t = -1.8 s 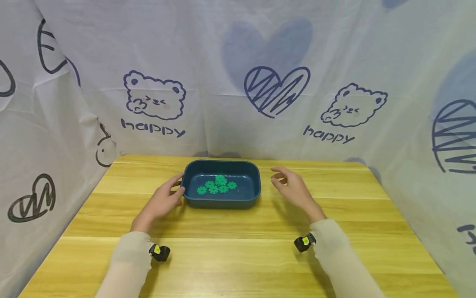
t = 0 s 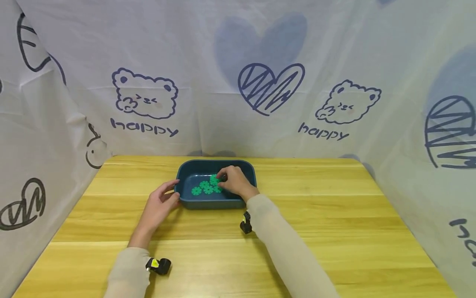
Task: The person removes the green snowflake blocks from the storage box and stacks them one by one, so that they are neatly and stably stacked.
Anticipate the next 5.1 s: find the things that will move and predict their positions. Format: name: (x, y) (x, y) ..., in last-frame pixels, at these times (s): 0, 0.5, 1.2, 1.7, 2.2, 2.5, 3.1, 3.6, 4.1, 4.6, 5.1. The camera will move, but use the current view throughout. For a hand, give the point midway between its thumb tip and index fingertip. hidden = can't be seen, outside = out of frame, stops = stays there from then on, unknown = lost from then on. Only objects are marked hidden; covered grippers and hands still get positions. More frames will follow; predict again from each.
green snowflake block: (214, 178) hidden hidden hidden (223, 189) (224, 190) (223, 188) (230, 182) (250, 182) (272, 187) (281, 198)
right hand: (217, 179) (216, 181) (216, 183) (218, 187) (218, 188) (221, 189) (221, 187) (228, 182) (246, 181) (268, 187) (276, 196)

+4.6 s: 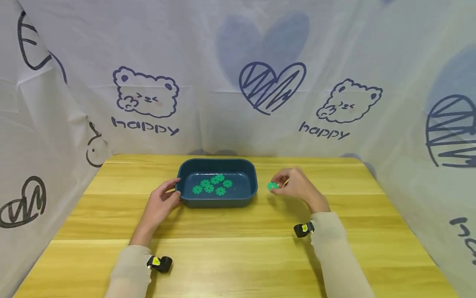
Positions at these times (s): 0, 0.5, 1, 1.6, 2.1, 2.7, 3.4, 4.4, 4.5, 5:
green snowflake block: (273, 186) (282, 197) (284, 202) stops
right hand: (268, 186) (277, 195) (279, 201) (279, 202) (279, 202) (274, 189) (242, 176) (218, 189) stops

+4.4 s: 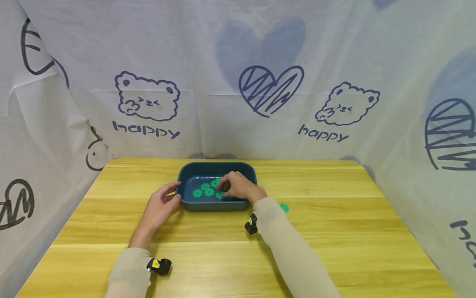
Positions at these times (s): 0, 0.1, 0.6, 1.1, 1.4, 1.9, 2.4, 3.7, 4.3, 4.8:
green snowflake block: (220, 195) (220, 195) (221, 195) (221, 196) (221, 196) (220, 195) (225, 187) (277, 194) (284, 201) (285, 205)
right hand: (218, 192) (218, 192) (218, 193) (219, 193) (219, 194) (218, 193) (224, 186) (272, 193) (280, 199) (280, 203)

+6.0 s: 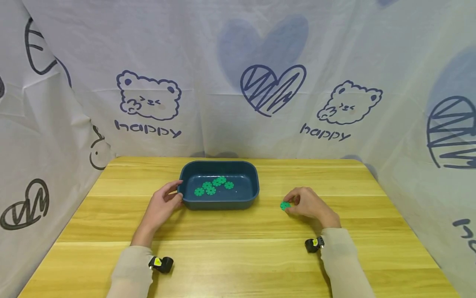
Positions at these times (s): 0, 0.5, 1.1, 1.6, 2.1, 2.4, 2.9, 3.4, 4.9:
green snowflake block: (229, 185) (229, 185) (229, 185) (229, 185) (229, 185) (229, 188) (229, 189) (228, 190) (262, 187)
right hand: (280, 203) (275, 193) (242, 177) (227, 181) (226, 183) (226, 184) (226, 186) (225, 188) (258, 187)

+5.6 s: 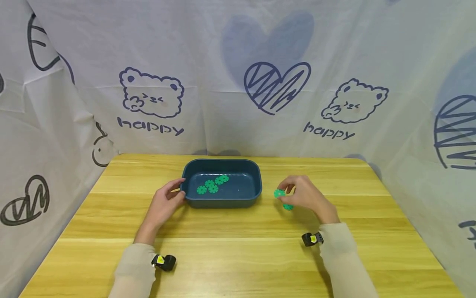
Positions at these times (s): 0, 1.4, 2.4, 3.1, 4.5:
green snowflake block: (280, 194) (289, 203) stops
right hand: (275, 193) (284, 201) (283, 202) (283, 202) (246, 179)

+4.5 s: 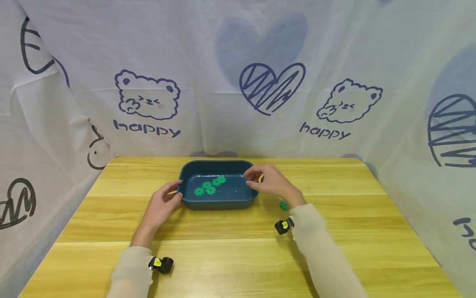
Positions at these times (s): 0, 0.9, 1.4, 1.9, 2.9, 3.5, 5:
green snowflake block: (210, 190) (210, 190) (210, 190) (212, 193) (214, 192) (222, 185) (278, 193)
right hand: (243, 180) (212, 186) (208, 189) (209, 191) (211, 190) (221, 184) (273, 193)

